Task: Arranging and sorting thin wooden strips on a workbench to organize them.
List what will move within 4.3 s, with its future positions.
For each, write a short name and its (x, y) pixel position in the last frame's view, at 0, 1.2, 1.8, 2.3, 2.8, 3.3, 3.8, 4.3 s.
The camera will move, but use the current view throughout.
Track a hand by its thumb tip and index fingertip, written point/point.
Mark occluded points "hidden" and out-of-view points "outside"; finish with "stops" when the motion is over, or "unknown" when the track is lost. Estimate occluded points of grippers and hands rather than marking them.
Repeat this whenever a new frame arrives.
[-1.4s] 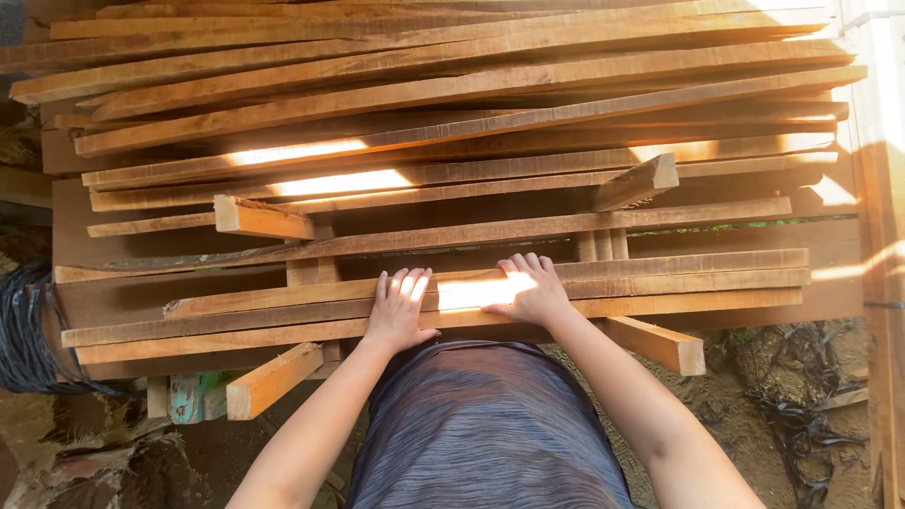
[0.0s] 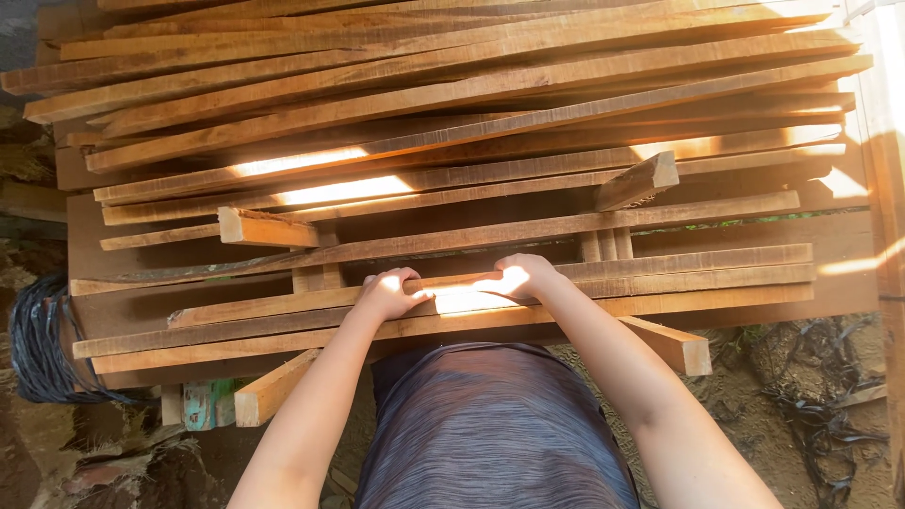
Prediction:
long straight wooden strip: (481, 188) (481, 188) (481, 188) (481, 188) (481, 188) (481, 188) (489, 181) (455, 144)
left hand: (428, 296)/(416, 283) (441, 343)/(428, 275) (421, 341)/(424, 279) (423, 340)/(424, 279) (430, 283)/(418, 268) (398, 220)/(385, 191) (393, 211)/(385, 200) (374, 172)/(375, 147)
right hand: (482, 288)/(500, 285) (482, 330)/(490, 268) (502, 336)/(495, 271) (503, 336)/(495, 272) (500, 299)/(496, 260) (502, 206)/(511, 165) (516, 194)/(519, 171) (548, 158)/(545, 123)

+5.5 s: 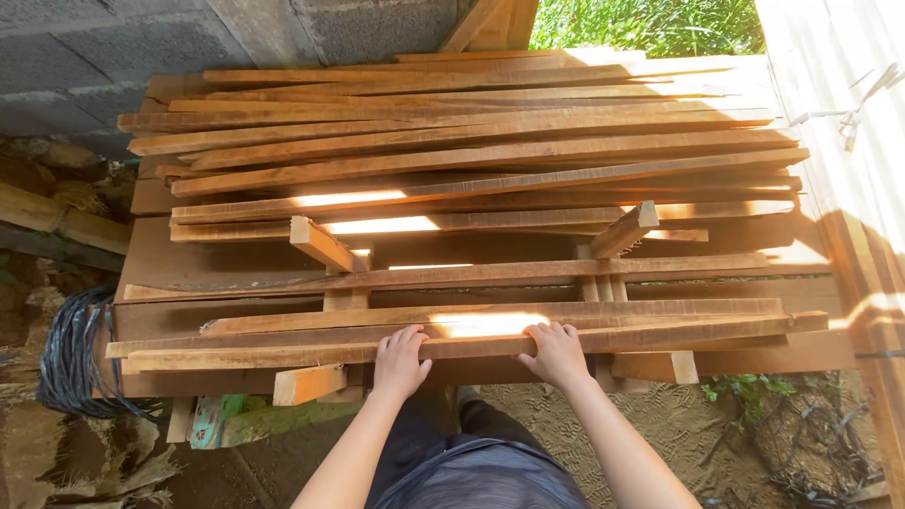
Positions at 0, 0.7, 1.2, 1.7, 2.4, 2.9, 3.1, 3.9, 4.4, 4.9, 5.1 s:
long straight wooden strip: (478, 345) (469, 337) (482, 352) (482, 351) (459, 342) (453, 346) (453, 345) (449, 342) (458, 341) stops
left hand: (428, 363)/(425, 340) (424, 352)/(423, 338) (431, 366)/(430, 344) (426, 370)/(428, 346) (426, 367)/(426, 341) (426, 368)/(428, 342) (428, 368)/(431, 343) (437, 363)/(430, 344) (454, 352)/(438, 344) (454, 201)/(440, 176) (438, 166)/(415, 145)
right hand: (521, 358)/(526, 336) (520, 352)/(531, 334) (519, 363)/(521, 338) (519, 366)/(521, 340) (483, 360)/(490, 336) (476, 363)/(482, 339) (478, 363)/(483, 339) (481, 324)/(491, 308) (480, 322)/(492, 312) (478, 183)/(496, 155) (492, 152)/(513, 125)

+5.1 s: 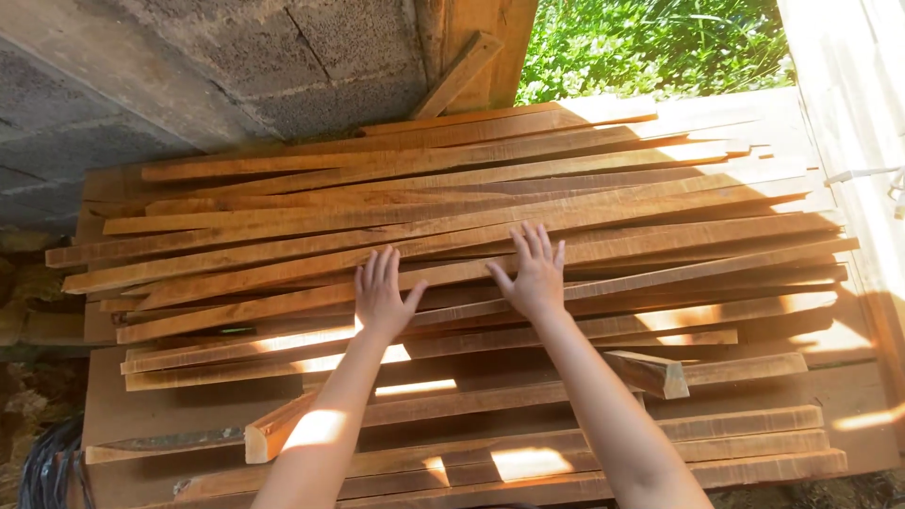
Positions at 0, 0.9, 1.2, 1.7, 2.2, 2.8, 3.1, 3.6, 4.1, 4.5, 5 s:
long brown wooden strip: (417, 215) (417, 215) (417, 215) (442, 230) (450, 305) (449, 472) (464, 462) (460, 468) (467, 472) (467, 477) (466, 466)
long pale bowed wooden strip: (438, 226) (456, 276) (447, 285) stops
wooden strip with pointed end: (474, 236) (467, 269) stops
thick orange wooden strip: (474, 269) (477, 289) (472, 312) stops
left hand: (426, 282)/(397, 252) (407, 279)/(389, 271) (396, 232)/(378, 207) (401, 239)/(385, 229) (410, 323)/(396, 306) (436, 491)/(434, 455) (442, 478)/(435, 449) (446, 491)/(435, 460) (440, 485)/(436, 460) (443, 487)/(440, 465) (443, 482)/(441, 451)
right hand: (489, 265)/(511, 230) (503, 273)/(527, 261) (505, 225)/(516, 185) (507, 235)/(529, 214) (492, 309)/(523, 297) (504, 481)/(526, 453) (496, 481)/(521, 447) (499, 480)/(520, 459) (511, 475)/(524, 457) (503, 486)/(523, 466) (502, 479)/(515, 463)

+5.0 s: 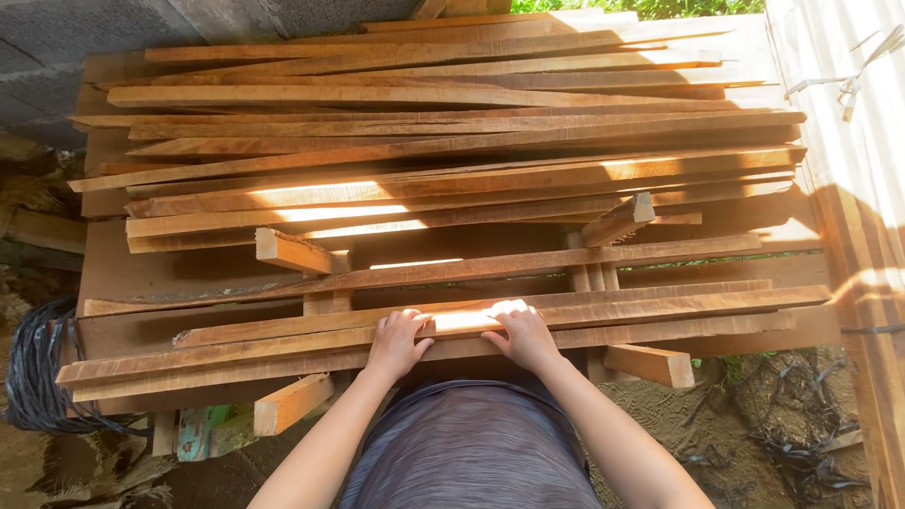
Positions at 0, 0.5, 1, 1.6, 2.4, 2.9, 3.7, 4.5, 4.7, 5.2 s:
long brown wooden strip: (452, 324) (454, 321) (460, 324) (449, 345) (445, 346) (449, 342) stops
left hand: (431, 346)/(429, 321) (433, 346)/(423, 322) (429, 342)/(423, 319) (415, 368)/(415, 341) (430, 367)/(418, 347) (428, 364)/(425, 339) (437, 365)/(431, 344) (431, 365)/(429, 341) (437, 360)/(429, 342) (400, 286)/(390, 255)
right hand: (485, 336)/(498, 323) (478, 335)/(494, 321) (483, 337)/(492, 316) (482, 360)/(484, 335) (477, 356)/(485, 330) (484, 360)/(487, 332) (481, 365)/(485, 337) (487, 361)/(488, 335) (476, 356)/(486, 333) (472, 286)/(474, 254)

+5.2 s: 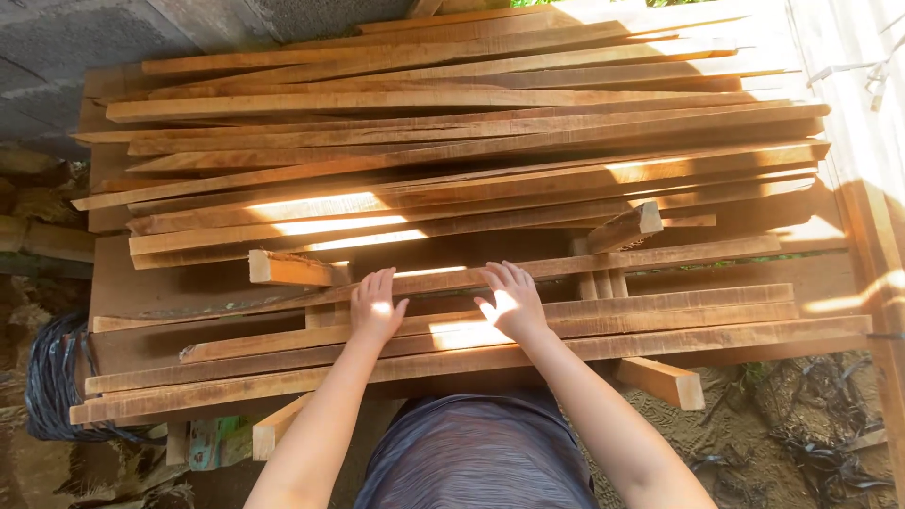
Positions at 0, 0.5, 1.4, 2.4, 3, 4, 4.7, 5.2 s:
wooden strip with bark edge: (441, 280) (441, 296) (456, 345) (451, 343) (450, 346) (460, 330) (455, 286) (454, 291)
left hand: (405, 305)/(394, 273) (406, 311)/(403, 291) (428, 358)/(420, 349) (447, 354)/(426, 325) (446, 354)/(427, 322) (438, 346)/(429, 324) (424, 301)/(419, 282) (393, 226)/(374, 193)
right hand: (478, 306)/(479, 274) (500, 303)/(495, 278) (508, 346)/(524, 344) (490, 353)/(512, 340) (474, 353)/(505, 337) (488, 344)/(491, 317) (481, 297)/(480, 275) (490, 216)/(499, 179)

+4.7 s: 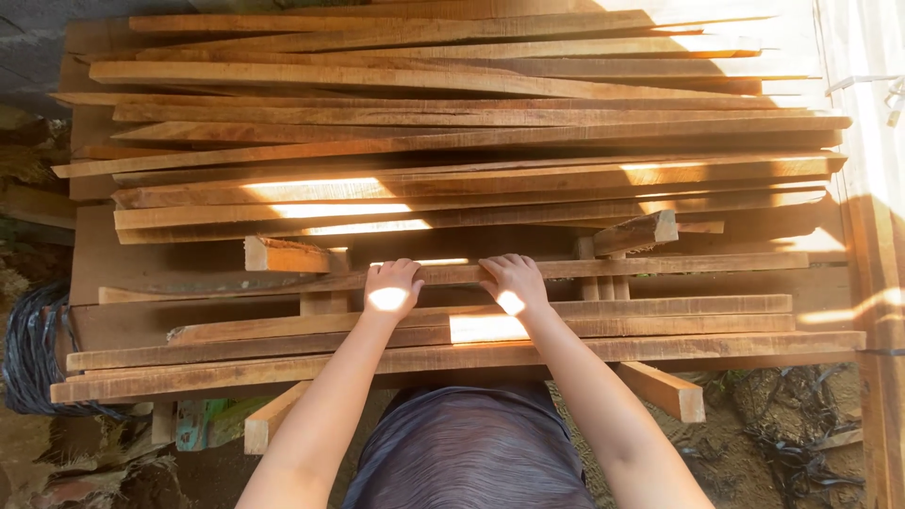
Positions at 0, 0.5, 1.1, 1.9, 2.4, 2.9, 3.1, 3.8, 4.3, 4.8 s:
long brown wooden strip: (461, 356) (461, 356) (461, 356) (461, 356) (461, 356) (461, 356) (461, 356) (457, 354) (456, 274) (457, 276)
long pale bowed wooden strip: (455, 140) (455, 140) (455, 140) (463, 149) (458, 328) (459, 333) (454, 337) (462, 338) (461, 297) (462, 299)
left hand: (423, 287)/(419, 267) (395, 209)/(378, 173) (413, 189)/(383, 163) (402, 172)/(390, 139) (419, 350)/(410, 318) (430, 346)/(422, 334) (426, 353)/(420, 339) (422, 380)/(422, 341) (431, 291)/(430, 268) (433, 312)/(429, 293)
right hand: (482, 287)/(482, 264) (498, 205)/(510, 167) (496, 162)/(518, 135) (506, 169)/(529, 136) (486, 342)/(506, 320) (475, 348)/(501, 349) (471, 361)/(488, 345) (483, 375)/(489, 347) (488, 293)/(492, 269) (484, 306)/(486, 287)

